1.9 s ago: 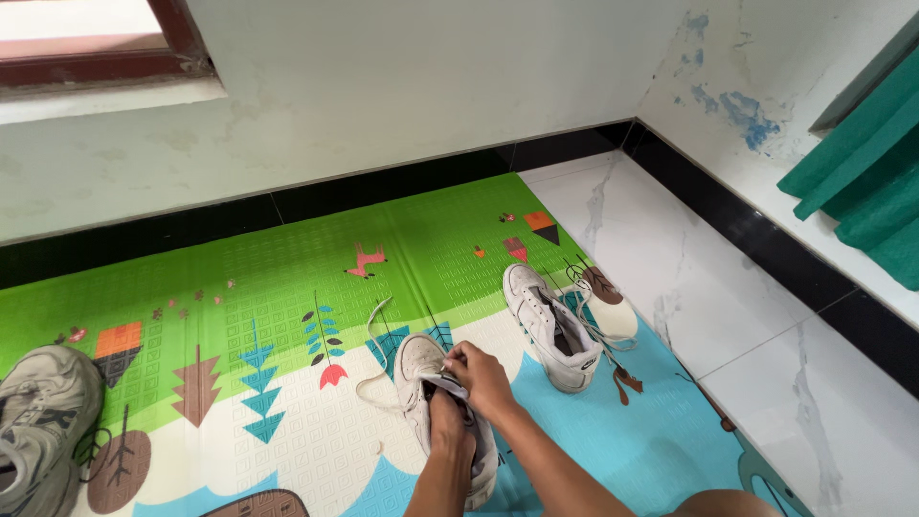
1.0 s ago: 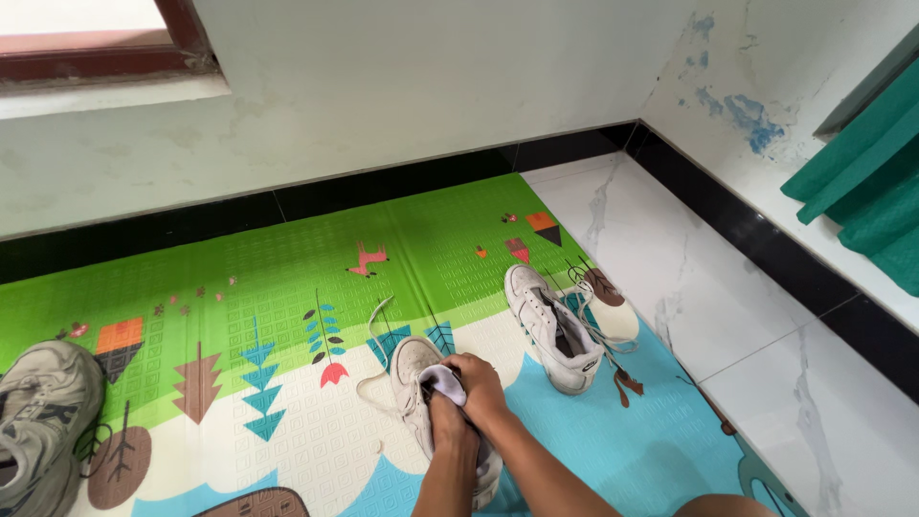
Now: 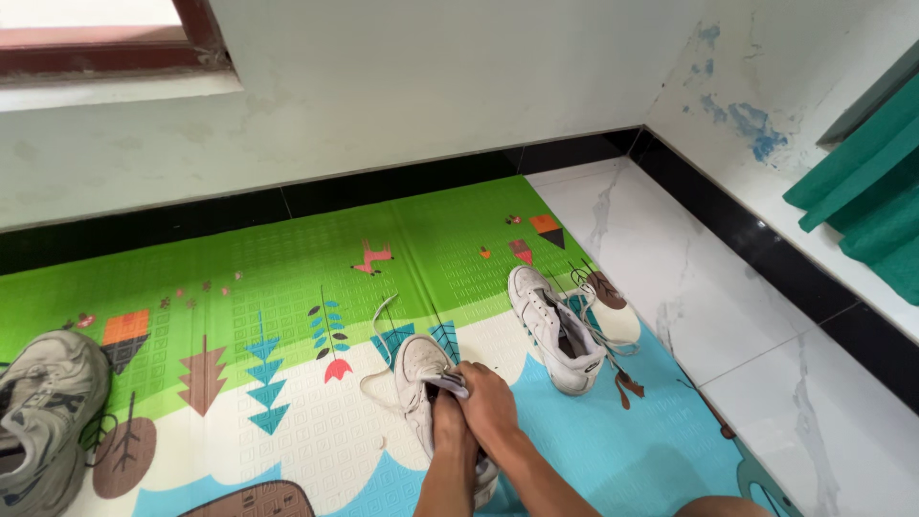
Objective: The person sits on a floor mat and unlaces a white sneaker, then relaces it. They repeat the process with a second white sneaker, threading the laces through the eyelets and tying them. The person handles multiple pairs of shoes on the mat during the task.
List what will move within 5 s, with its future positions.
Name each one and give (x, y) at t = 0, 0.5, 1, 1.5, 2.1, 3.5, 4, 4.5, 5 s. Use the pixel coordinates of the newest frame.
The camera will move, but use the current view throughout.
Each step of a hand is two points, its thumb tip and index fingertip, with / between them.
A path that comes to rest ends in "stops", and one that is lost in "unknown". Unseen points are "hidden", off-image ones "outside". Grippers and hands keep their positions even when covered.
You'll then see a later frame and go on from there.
white sneaker: (435, 409) (435, 410) (435, 413) (452, 387) (460, 421) (482, 371) (490, 372) stops
white shoelace: (379, 371) (379, 371) (379, 371) (379, 371) (379, 371) (404, 369) (408, 389) (420, 433) (372, 416)
left hand: (446, 382)/(464, 371) (448, 387)/(459, 378) (456, 396)/(460, 390) (490, 413)/(468, 389) (434, 400)/(438, 379) (456, 381)/(449, 384) (441, 407)/(434, 412) (415, 460)/(404, 466) (351, 381)/(333, 337)
right hand: (454, 382)/(453, 377) (456, 394)/(447, 372) (460, 393)/(452, 349) (493, 336)/(500, 327) (482, 384)/(485, 372) (468, 387)/(477, 370) stops

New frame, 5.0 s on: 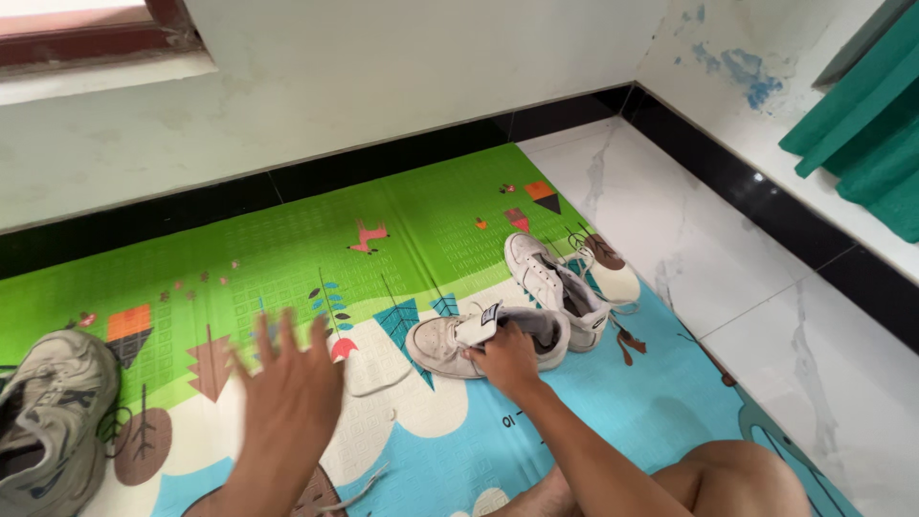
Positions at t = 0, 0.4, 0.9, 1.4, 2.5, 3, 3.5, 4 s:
white shoelace: (368, 392) (326, 392) (338, 395) (350, 393) stops
left hand: (344, 359)/(320, 317) (453, 362)/(444, 353) (457, 367)/(452, 373) (433, 381)/(408, 357) (460, 358)/(444, 325) (426, 336)/(429, 334) (415, 320)/(413, 329) (425, 300)/(421, 315)
right hand: (462, 354)/(478, 340) (471, 353)/(476, 337) (460, 348)/(471, 334) (462, 350)/(472, 336) (488, 332)/(487, 321) (470, 336)/(470, 309) (473, 335)/(481, 326) (451, 324)/(466, 326)

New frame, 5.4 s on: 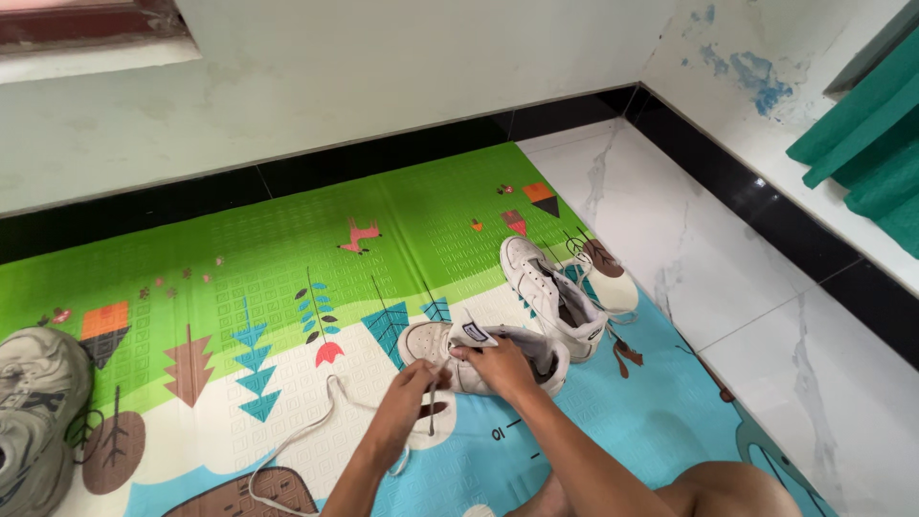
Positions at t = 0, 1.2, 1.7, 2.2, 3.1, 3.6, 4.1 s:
left hand: (432, 364)/(446, 380) (450, 368)/(448, 379) (452, 373)/(447, 372) (444, 374)/(440, 376) (438, 375)/(433, 373) (446, 384)/(433, 376) (439, 378)/(436, 379)
right hand: (454, 351)/(466, 344) (460, 368)/(463, 350) (458, 371)/(464, 359) (459, 374)/(461, 357) (466, 368)/(463, 377) stops

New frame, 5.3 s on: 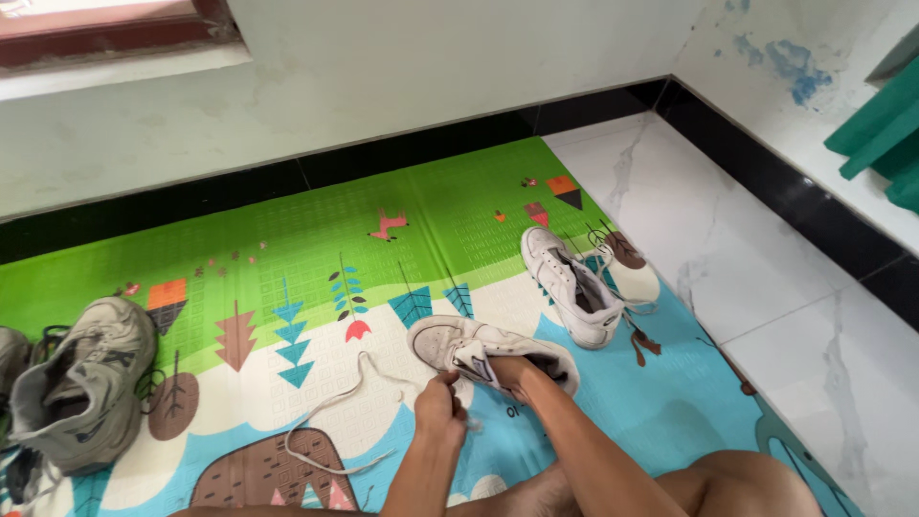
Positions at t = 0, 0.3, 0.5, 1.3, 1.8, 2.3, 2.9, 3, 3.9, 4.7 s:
left hand: (451, 374)/(447, 380) (445, 370)/(452, 373) (451, 364)/(449, 370) (455, 366)/(455, 370) (453, 370)/(449, 371) (451, 357)/(446, 346) (444, 350)/(442, 347) (443, 349)/(440, 347) (443, 348)/(438, 348) (435, 354)/(432, 352)
right hand: (467, 361)/(468, 370) (470, 372)/(464, 378) (465, 376)/(471, 363) (482, 375)/(476, 359) (468, 364)/(469, 354) (475, 347)/(466, 360) (475, 351)/(472, 356) stops

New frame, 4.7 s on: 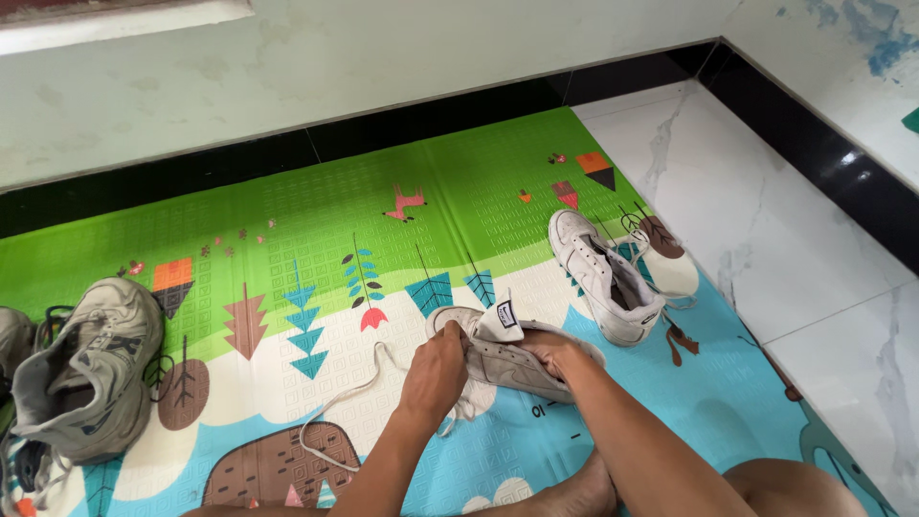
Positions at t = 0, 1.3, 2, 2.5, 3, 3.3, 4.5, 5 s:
left hand: (459, 346)/(455, 343) (474, 359)/(466, 343) (474, 347)/(466, 340) (479, 346)/(471, 339) (472, 344)/(467, 347) (479, 345)/(475, 342) stops
right hand: (502, 342)/(498, 347) (504, 339)/(500, 346) (503, 338)/(501, 344) (505, 342)/(502, 345) (499, 336)/(490, 337) (527, 368)/(527, 359) (544, 340)/(540, 341) (542, 333)/(536, 326)

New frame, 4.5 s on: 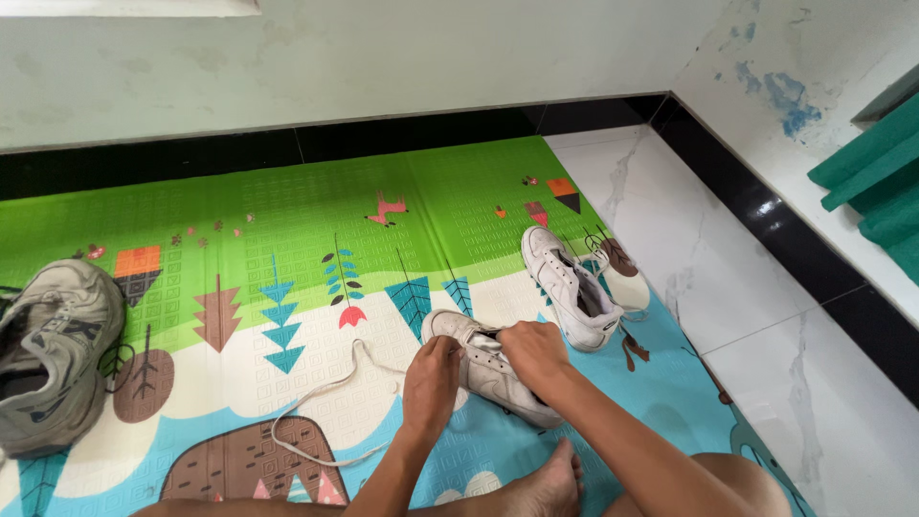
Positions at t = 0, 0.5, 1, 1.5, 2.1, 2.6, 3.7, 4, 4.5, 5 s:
white sneaker: (495, 368) (493, 367) (500, 358) (509, 368) (512, 373) (510, 369) (513, 359) (513, 372) stops
left hand: (461, 351)/(457, 349) (460, 352)/(456, 352) (462, 352)/(459, 352) (467, 361)/(469, 355) (473, 358)/(470, 358) (473, 356)/(469, 356) (470, 315)/(461, 315) (461, 336)/(468, 339) (444, 343)/(445, 332) (431, 373)/(423, 322)
right hand: (518, 347)/(514, 349) (517, 341)/(511, 334) (511, 351)/(511, 349) (481, 365)/(483, 353) (480, 358)/(480, 367) (482, 357)/(476, 358) (482, 363)/(480, 358) (483, 366)/(479, 357) (485, 363)/(481, 354) (493, 351)/(482, 350)

